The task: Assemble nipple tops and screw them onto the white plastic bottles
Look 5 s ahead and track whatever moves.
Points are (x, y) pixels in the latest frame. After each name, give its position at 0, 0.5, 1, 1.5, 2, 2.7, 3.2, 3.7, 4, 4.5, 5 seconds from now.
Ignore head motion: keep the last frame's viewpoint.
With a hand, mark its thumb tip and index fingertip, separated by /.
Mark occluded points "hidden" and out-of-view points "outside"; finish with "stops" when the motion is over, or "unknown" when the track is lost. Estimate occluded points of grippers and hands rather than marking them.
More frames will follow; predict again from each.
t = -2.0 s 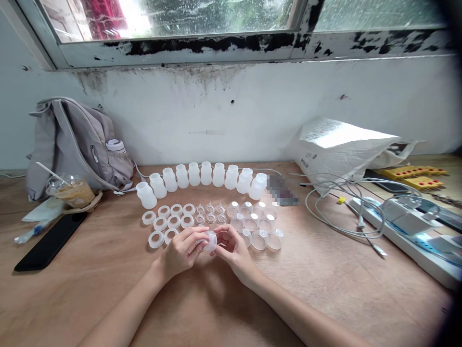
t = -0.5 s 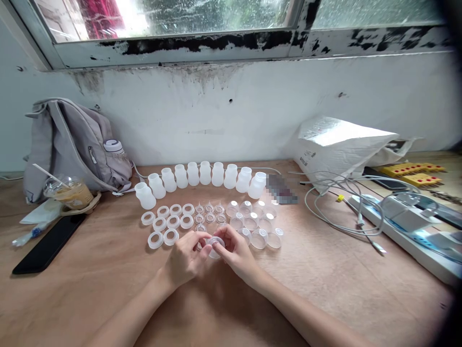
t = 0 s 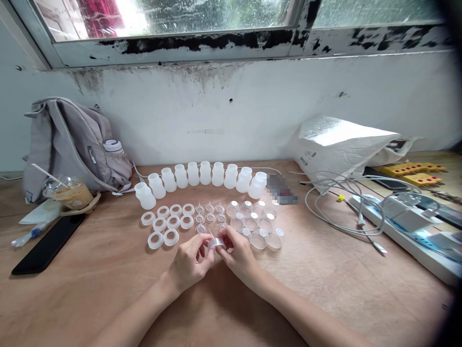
clear silicone nipple: (214, 241) (214, 242) (215, 241) (212, 240) (210, 241) (212, 244) (211, 244) (212, 241) (212, 243) (209, 241) (205, 246)
left hand: (212, 250)/(215, 243) (209, 251)/(215, 245) (209, 250)/(216, 244) (206, 244)/(211, 240) (208, 248)/(211, 242) (213, 252)/(211, 249) (210, 251)/(210, 247) (211, 253)/(215, 236) (204, 252)/(217, 234) (208, 247)/(211, 239) (208, 252)/(207, 249)
right hand: (220, 245)/(222, 245) (220, 246)/(222, 245) (221, 245)/(224, 245) (218, 245)/(221, 245) (218, 248)/(218, 248) (219, 251)/(220, 251) (219, 251)/(219, 251) (223, 242)/(222, 242) (221, 240)/(219, 240) (222, 240)/(216, 229) (214, 252)/(212, 235)

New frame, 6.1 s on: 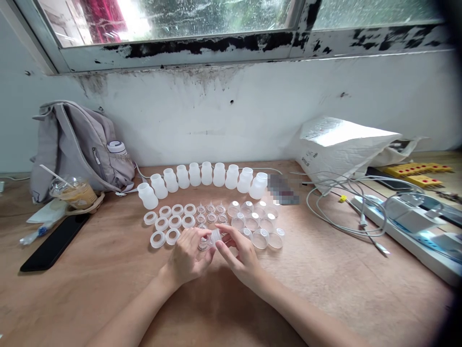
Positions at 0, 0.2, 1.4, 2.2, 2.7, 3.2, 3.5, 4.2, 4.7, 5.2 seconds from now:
white screw collar ring: (215, 238) (216, 238) (211, 244) (211, 244) (210, 237) (202, 235) (202, 234) (207, 238) (208, 237) (203, 242)
clear silicone nipple: (209, 239) (210, 240) (204, 244) (204, 244) (202, 238) (195, 233) (195, 232) (198, 235) (200, 235) hidden
white plastic bottle: (258, 187) (258, 187) (258, 187) (262, 192) (265, 195) (226, 244) (224, 243) (226, 242) (229, 244) (227, 248)
left hand: (212, 248)/(212, 236) (211, 247)/(213, 237) (201, 240)/(195, 251) (202, 240)/(196, 251) (198, 234)/(197, 248) (195, 232)/(199, 238) (197, 231)/(197, 229) (206, 234)/(206, 232) (207, 237)/(209, 228) (203, 228)/(199, 241)
right hand: (219, 243)/(216, 228) (220, 239)/(215, 227) (259, 194)/(263, 189) unknown

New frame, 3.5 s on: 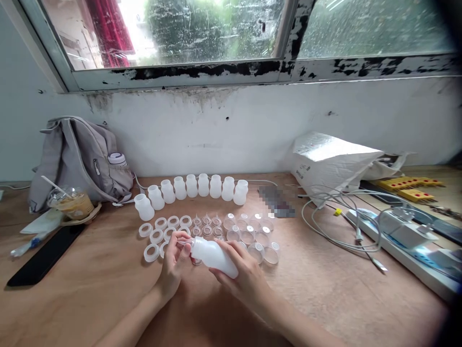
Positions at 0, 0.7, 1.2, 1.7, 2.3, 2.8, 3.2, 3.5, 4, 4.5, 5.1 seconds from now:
white screw collar ring: (195, 248) (200, 251) (200, 251) (196, 256) (193, 255) (198, 249) (198, 246) (198, 246) (200, 247) (189, 262) (190, 260)
clear silicone nipple: (188, 245) (191, 248) (193, 248) hidden hidden (191, 246) (191, 243) (192, 241) (194, 242) (183, 255) (184, 254)
white plastic bottle: (217, 257) (219, 256) (221, 258) (218, 262) (213, 262) (218, 261) (217, 258) (217, 259) (217, 269) (206, 278) (202, 281)
left hand: (189, 245)/(190, 242) (199, 248)/(200, 245) (200, 250)/(203, 242) (197, 242)/(192, 254) (193, 239)/(195, 258) (195, 243)/(199, 235) (187, 237)/(189, 224) (192, 242)/(193, 230) (200, 251)/(204, 238) (202, 258)/(204, 255) (204, 254)/(203, 257)
right hand: (216, 268)/(214, 242) (223, 261)/(214, 240) (221, 269)/(219, 246) (221, 272)/(215, 255) (221, 273)/(211, 264) (217, 264)/(218, 255) (217, 263)/(218, 250) (217, 263)/(219, 250) (218, 262)/(214, 260) (206, 296)/(202, 262) (203, 295)/(198, 269)

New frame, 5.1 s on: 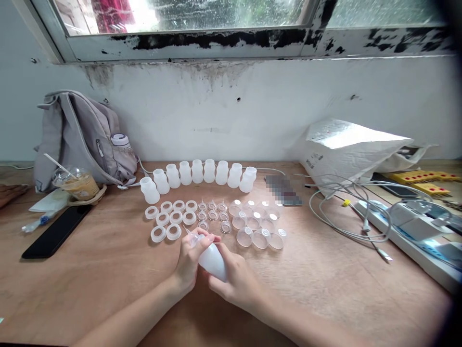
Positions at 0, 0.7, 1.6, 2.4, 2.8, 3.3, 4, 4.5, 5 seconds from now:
white screw collar ring: (198, 242) (198, 249) (213, 218) (229, 229) (237, 228) (239, 231) (241, 252) (242, 254) (235, 238)
clear silicone nipple: (192, 236) (190, 240) (214, 208) (235, 222) (243, 221) (245, 224) (248, 249) (249, 251) (243, 233)
white plastic bottle: (212, 261) (218, 279) (208, 246) (215, 248) (218, 248) (221, 251) (221, 263) (221, 264) (217, 251)
clear dome bottle cap: (244, 237) (244, 237) (244, 239) (253, 216) (245, 221) (245, 224) (250, 248) (251, 250) (244, 233)
left hand: (213, 236)/(211, 239) (209, 244)/(209, 246) (205, 226)/(217, 233) (225, 245)/(224, 240) (228, 250)/(228, 238) (230, 253)/(230, 241) (235, 272)/(235, 253) (234, 270)/(237, 257) (225, 262)/(223, 235)
right hand: (211, 274)/(205, 250) (214, 277)/(206, 281) (247, 232)/(240, 231) (259, 211)/(259, 206) (249, 218)/(247, 214) (245, 224)/(246, 221) (252, 244)/(244, 247) (252, 243)/(244, 244) (230, 252)/(232, 231)

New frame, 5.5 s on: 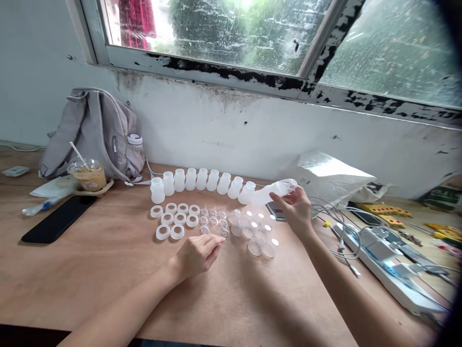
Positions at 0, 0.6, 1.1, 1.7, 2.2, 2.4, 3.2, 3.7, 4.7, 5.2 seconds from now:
white screw collar ring: (277, 191) (264, 194) (263, 193) (266, 190) stops
clear silicone nipple: (286, 187) (268, 189) (266, 187) stops
clear dome bottle cap: (287, 187) (269, 189) (266, 187) stops
white screw collar ring: (192, 221) (192, 221) (192, 221) (193, 220) (196, 220) (203, 225) (215, 255) (215, 255) (210, 254) (209, 250)
clear silicone nipple: (204, 241) (204, 241) (204, 241) (204, 241) (208, 241) (215, 254) (218, 253) (218, 253) (213, 252) (212, 249)
left hand: (216, 247)/(226, 241) (211, 241)/(220, 238) (200, 228)/(207, 224) (196, 224)/(196, 218) (199, 225)/(199, 225) (207, 231)/(206, 226) (220, 263)/(225, 249) (220, 253)/(223, 250) (218, 250)/(215, 250) (216, 245)/(210, 246)
right hand: (271, 194)/(282, 186) (260, 197)/(268, 189) (258, 196)/(266, 189) (221, 240)/(218, 236) (212, 246)/(212, 243) (218, 256)/(217, 253) (229, 248)/(224, 244) (228, 248)/(224, 245) (227, 254)/(222, 249) (227, 255)/(221, 248)

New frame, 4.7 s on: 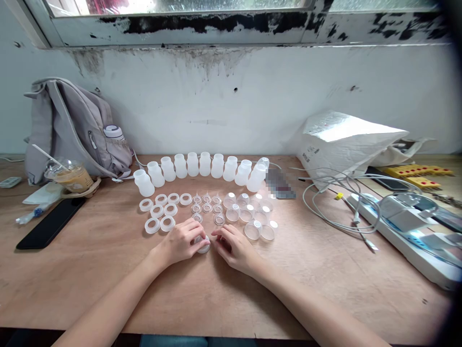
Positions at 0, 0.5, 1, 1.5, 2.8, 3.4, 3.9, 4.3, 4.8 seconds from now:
white screw collar ring: (202, 244) (200, 241) (213, 238) (213, 237) (217, 239) (218, 239) (213, 242) (210, 241) (207, 235)
clear silicone nipple: (202, 243) (200, 240) (211, 235) (213, 235) (216, 236) (217, 236) (212, 240) (210, 239) (208, 231)
left hand: (207, 241)/(205, 240) (204, 236)/(199, 237) (210, 232)/(211, 233) (212, 238)/(213, 235) (215, 243)/(217, 238) (213, 244)/(217, 242) (208, 239)/(212, 239) (211, 237)/(210, 236) (208, 235)/(209, 228)
right hand: (218, 242)/(212, 239) (218, 244)/(211, 237) (219, 238)/(221, 238) (215, 237)/(216, 235) (220, 239)/(221, 236) (220, 239)/(222, 237) (216, 238)/(218, 242) (216, 238)/(213, 238) (214, 238)/(212, 233)

